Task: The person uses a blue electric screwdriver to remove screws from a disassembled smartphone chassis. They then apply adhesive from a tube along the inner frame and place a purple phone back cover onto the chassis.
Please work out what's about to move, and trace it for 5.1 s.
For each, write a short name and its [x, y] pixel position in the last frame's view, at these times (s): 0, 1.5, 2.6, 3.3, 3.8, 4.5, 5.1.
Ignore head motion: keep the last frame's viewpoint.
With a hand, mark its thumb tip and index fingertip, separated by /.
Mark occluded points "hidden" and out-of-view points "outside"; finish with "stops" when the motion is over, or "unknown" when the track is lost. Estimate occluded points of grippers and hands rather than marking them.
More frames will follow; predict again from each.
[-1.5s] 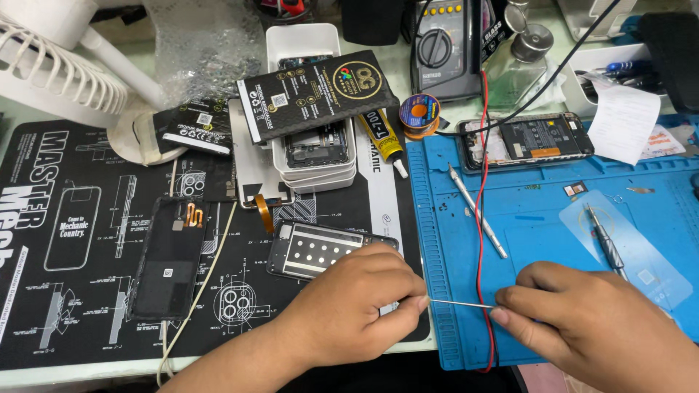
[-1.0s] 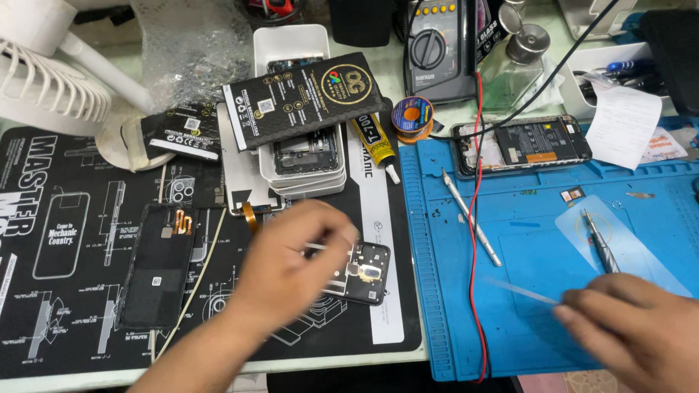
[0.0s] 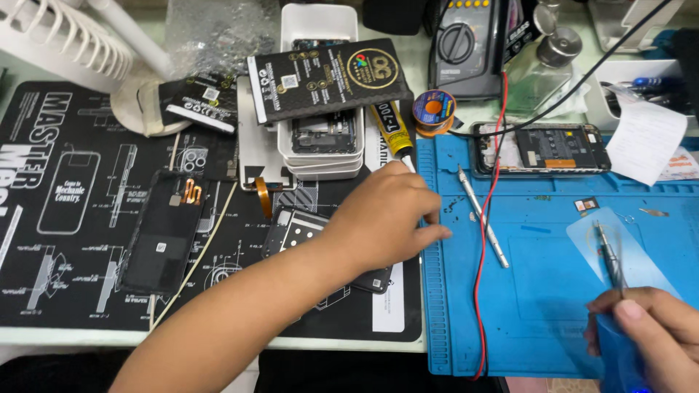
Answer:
blue electric screwdriver: [620, 349] [469, 301] [395, 293] [361, 288] [360, 292] [360, 299] [373, 298]
left hand: [439, 239]/[430, 221] [344, 297]/[271, 221] [319, 310]/[228, 219] [295, 290]/[206, 226] [292, 286]/[212, 223] [296, 293]/[213, 222] [300, 292]/[218, 222]
right hand: [624, 303]/[599, 303] [482, 321]/[441, 270] [420, 320]/[378, 267] [378, 314]/[343, 261] [374, 316]/[347, 263] [368, 322]/[344, 271] [386, 322]/[356, 270]

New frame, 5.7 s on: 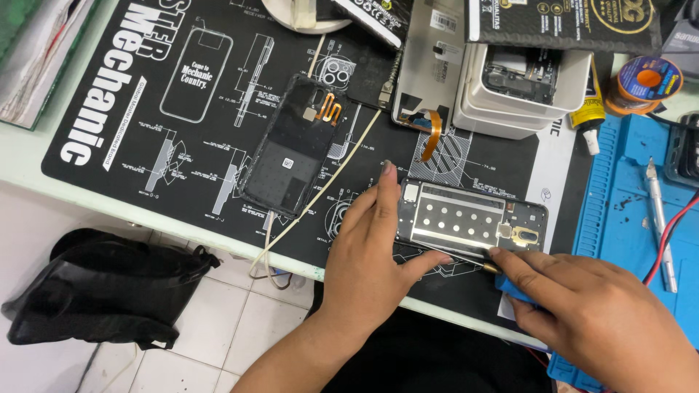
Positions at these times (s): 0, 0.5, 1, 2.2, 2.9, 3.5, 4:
blue electric screwdriver: [511, 285] [506, 284] [498, 284] [523, 292] [519, 290] [543, 302] [535, 303]
left hand: [450, 263]/[389, 166] [452, 266]/[393, 167] [452, 264]/[391, 169] [468, 274]/[402, 175] [467, 271]/[401, 175] [472, 274]/[404, 176] [481, 278]/[410, 183]
right hand: [517, 315]/[502, 252] [514, 316]/[496, 250] [505, 315]/[491, 253] [531, 317]/[512, 258] [532, 319]/[508, 256] [552, 324]/[527, 263] [534, 324]/[521, 265]

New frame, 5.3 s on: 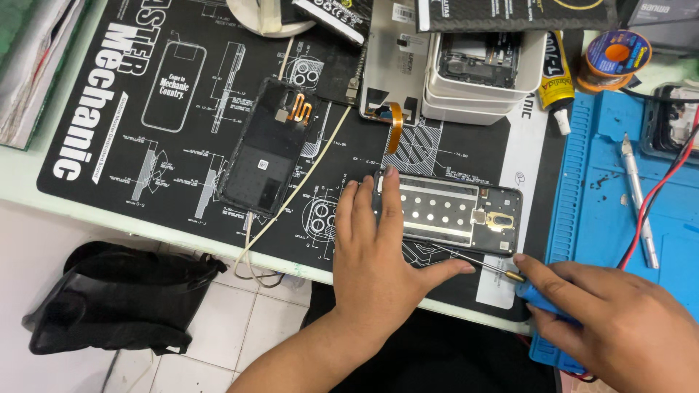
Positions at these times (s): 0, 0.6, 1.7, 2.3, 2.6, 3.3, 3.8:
blue electric screwdriver: [535, 297] [535, 294] [565, 315] [574, 349] [691, 366] outside [672, 340]
left hand: [471, 274]/[386, 177] [474, 273]/[388, 178] [455, 291]/[456, 259] [481, 337]/[496, 322] [495, 300]/[510, 284] [628, 230]/[603, 206] [423, 259]/[447, 153]
right hand: [542, 319]/[519, 256] [542, 319]/[520, 257] [568, 339]/[535, 274] [570, 370]/[567, 331] [653, 386]/[658, 351] outside [662, 359]/[655, 304]

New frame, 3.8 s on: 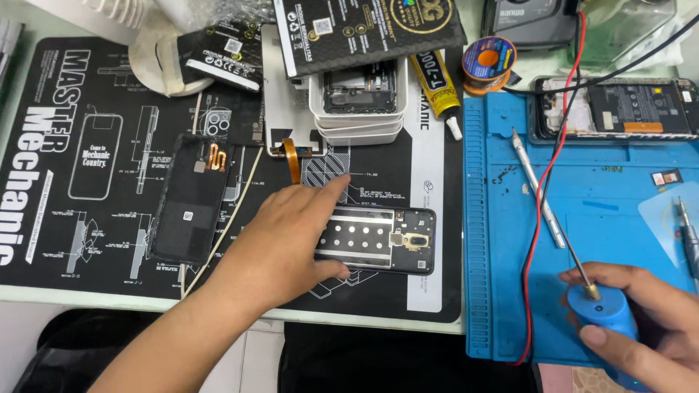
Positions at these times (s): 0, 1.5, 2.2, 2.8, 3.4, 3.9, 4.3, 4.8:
blue electric screwdriver: [604, 319] [505, 244] [480, 226] [445, 223] [415, 217] [403, 216] [390, 216] [388, 223]
left hand: [341, 278]/[345, 178] [385, 345]/[369, 278] [385, 292]/[392, 272] [383, 292]/[390, 271] [377, 292]/[386, 271] [374, 291]/[387, 270] [368, 295]/[383, 266] [391, 329]/[379, 261]
right hand: [598, 339]/[585, 286] [513, 272]/[490, 213] [494, 255]/[472, 196] [466, 247]/[434, 198] [432, 241]/[404, 194] [414, 238]/[385, 193] [395, 242]/[365, 191] [397, 249]/[371, 196]

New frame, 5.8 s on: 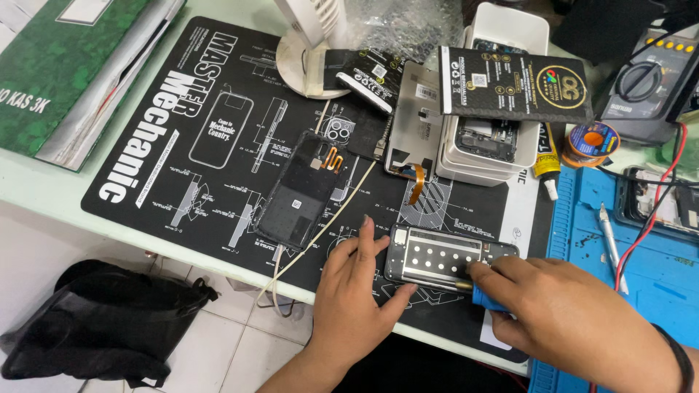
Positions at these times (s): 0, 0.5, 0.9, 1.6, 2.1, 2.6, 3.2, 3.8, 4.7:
blue electric screwdriver: [485, 295] [496, 311] [506, 319] [519, 320] [609, 344] [568, 334] outside outside [522, 392]
left hand: [411, 289]/[366, 220] [425, 310]/[382, 227] [434, 317]/[401, 245] [435, 314]/[411, 263] [435, 316]/[410, 265] [434, 315]/[412, 264] [517, 387]/[519, 321] outside/[535, 334] [498, 391]/[522, 318]
right hand: [503, 328]/[477, 274] [509, 338]/[487, 283] [524, 348]/[502, 291] [537, 351]/[511, 293] [631, 370]/[592, 306] [592, 367]/[564, 307] outside outside/[514, 385] [517, 354]/[517, 360]

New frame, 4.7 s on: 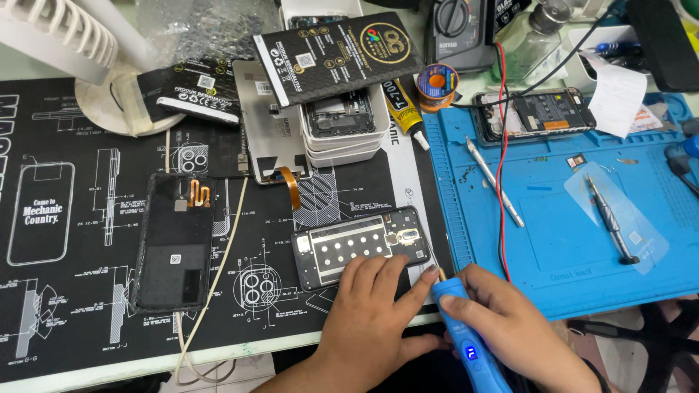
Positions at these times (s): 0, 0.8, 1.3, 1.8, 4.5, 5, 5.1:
blue electric screwdriver: [464, 333] [474, 322] [476, 320] [484, 315] hidden hidden hidden
smartphone chassis with dotted silver plate: [360, 247] [360, 247] [360, 247] [360, 247] [383, 246] [409, 246] [410, 247]
left hand: [443, 347]/[437, 274] [442, 344]/[439, 272] [444, 341]/[441, 270] [442, 338]/[437, 271] [372, 260]/[363, 257] [413, 277]/[382, 246] [406, 281]/[358, 231]
right hand: [449, 302]/[452, 304] [453, 299]/[452, 291] [453, 294]/[456, 294] [465, 295]/[460, 288] [612, 216]/[626, 189] [436, 224]/[420, 192] [432, 223]/[418, 190]

